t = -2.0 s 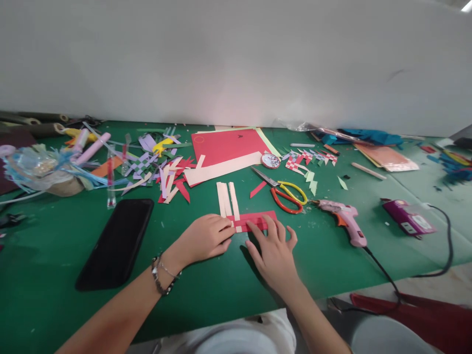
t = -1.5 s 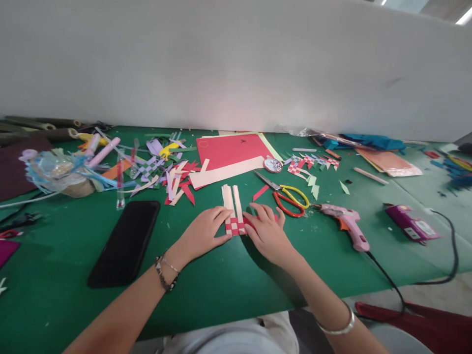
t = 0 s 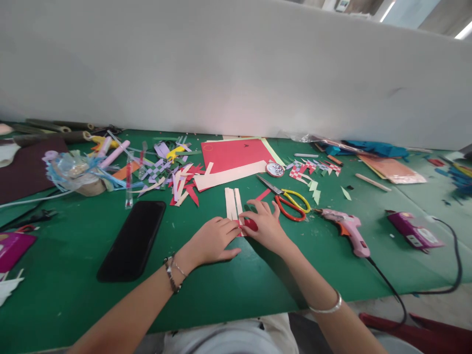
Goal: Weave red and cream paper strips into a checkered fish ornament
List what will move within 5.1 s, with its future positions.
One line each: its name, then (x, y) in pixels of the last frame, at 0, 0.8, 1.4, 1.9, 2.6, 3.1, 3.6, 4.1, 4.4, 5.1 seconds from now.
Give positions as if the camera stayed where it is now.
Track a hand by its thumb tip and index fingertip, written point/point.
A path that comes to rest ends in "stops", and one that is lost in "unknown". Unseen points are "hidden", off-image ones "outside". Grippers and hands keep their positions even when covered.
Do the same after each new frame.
right hand: (243, 224)/(240, 222) (254, 224)/(249, 210) (257, 223)/(255, 207) (272, 222)/(273, 203) (273, 222)/(277, 202) (272, 222)/(276, 203) (272, 235)/(256, 229) (266, 239)/(253, 231) (273, 236)/(261, 230) (270, 240)/(257, 230)

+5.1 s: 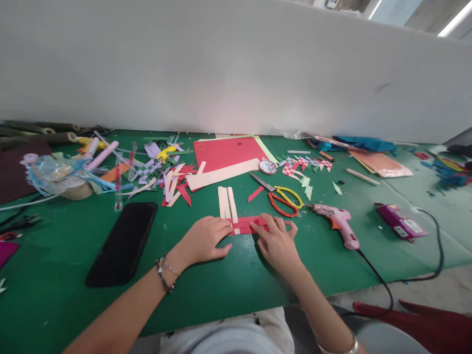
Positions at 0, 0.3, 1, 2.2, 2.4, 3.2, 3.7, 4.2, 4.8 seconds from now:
red and cream woven paper strips: (236, 221) (235, 222) (236, 221) (235, 222) (234, 224) (229, 222) (228, 223) (232, 227) (227, 228)
left hand: (230, 245)/(232, 235) (230, 244)/(232, 235) (230, 243)/(231, 235) (233, 268)/(238, 235) (223, 246)/(225, 221) (221, 239)/(226, 222) (223, 262)/(228, 236) (230, 273)/(235, 236) (234, 246)/(239, 230)
right hand: (263, 236)/(251, 227) (264, 237)/(250, 228) (280, 236)/(263, 227) (266, 231)/(265, 219) (263, 231)/(262, 217) (234, 233)/(226, 222) (237, 241)/(228, 229) (256, 232)/(257, 218) (247, 234)/(239, 235)

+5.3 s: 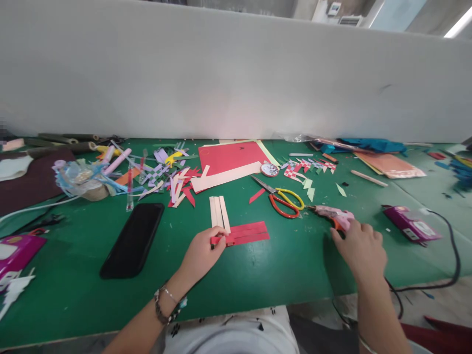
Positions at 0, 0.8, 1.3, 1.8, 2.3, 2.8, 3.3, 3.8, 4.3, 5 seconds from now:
pink hot glue gun: (342, 218) (289, 225) (262, 231) (260, 231) (267, 230) (277, 230) (290, 229) (300, 227) (314, 227) (344, 228)
left hand: (222, 237)/(228, 238) (210, 231)/(214, 221) (210, 230)/(215, 225) stops
right hand: (331, 225)/(342, 225) (283, 245)/(291, 231) (264, 250)/(268, 235) (266, 248)/(267, 235) (274, 246)/(271, 235) (285, 246)/(281, 235) (296, 244)/(294, 234) (305, 243)/(304, 234) (314, 243)/(317, 242) (233, 242)/(232, 218)

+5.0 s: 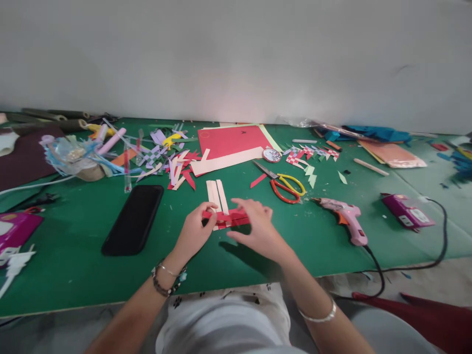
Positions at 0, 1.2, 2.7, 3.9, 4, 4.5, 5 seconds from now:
left hand: (215, 213)/(218, 210) (232, 237)/(233, 226) (234, 240)/(232, 226) (233, 240)/(233, 226) (233, 240)/(233, 226) (233, 238)/(232, 226) (234, 242)/(235, 224)
right hand: (235, 224)/(235, 201) (265, 213)/(259, 209) (269, 212)/(265, 206) (255, 225)/(251, 220) (254, 227)/(250, 219) (262, 228)/(256, 221) (260, 229)/(258, 218)

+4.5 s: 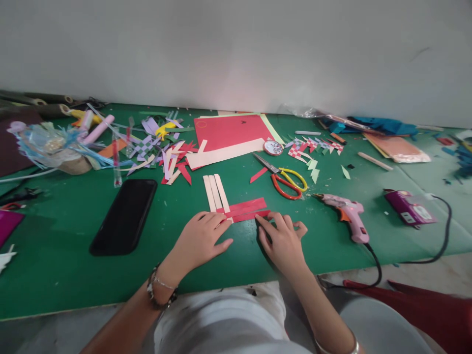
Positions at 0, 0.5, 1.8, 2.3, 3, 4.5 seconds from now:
right hand: (262, 225)/(256, 219) (259, 227)/(257, 215) (237, 240)/(235, 221) (260, 228)/(258, 213) (270, 225)/(265, 211) (265, 202)/(272, 188)

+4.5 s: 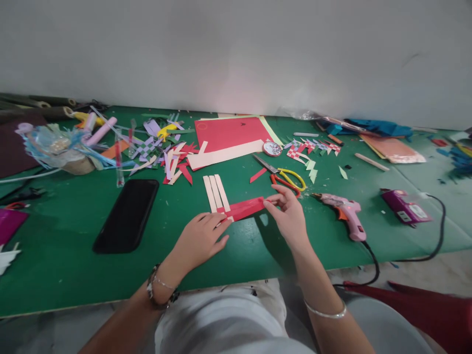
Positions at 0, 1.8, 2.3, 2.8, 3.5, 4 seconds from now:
right hand: (265, 201)/(271, 187) (264, 210)/(265, 202) (303, 208)/(297, 206) (232, 231)/(229, 209) (228, 238)/(233, 207) (228, 236)/(232, 208)

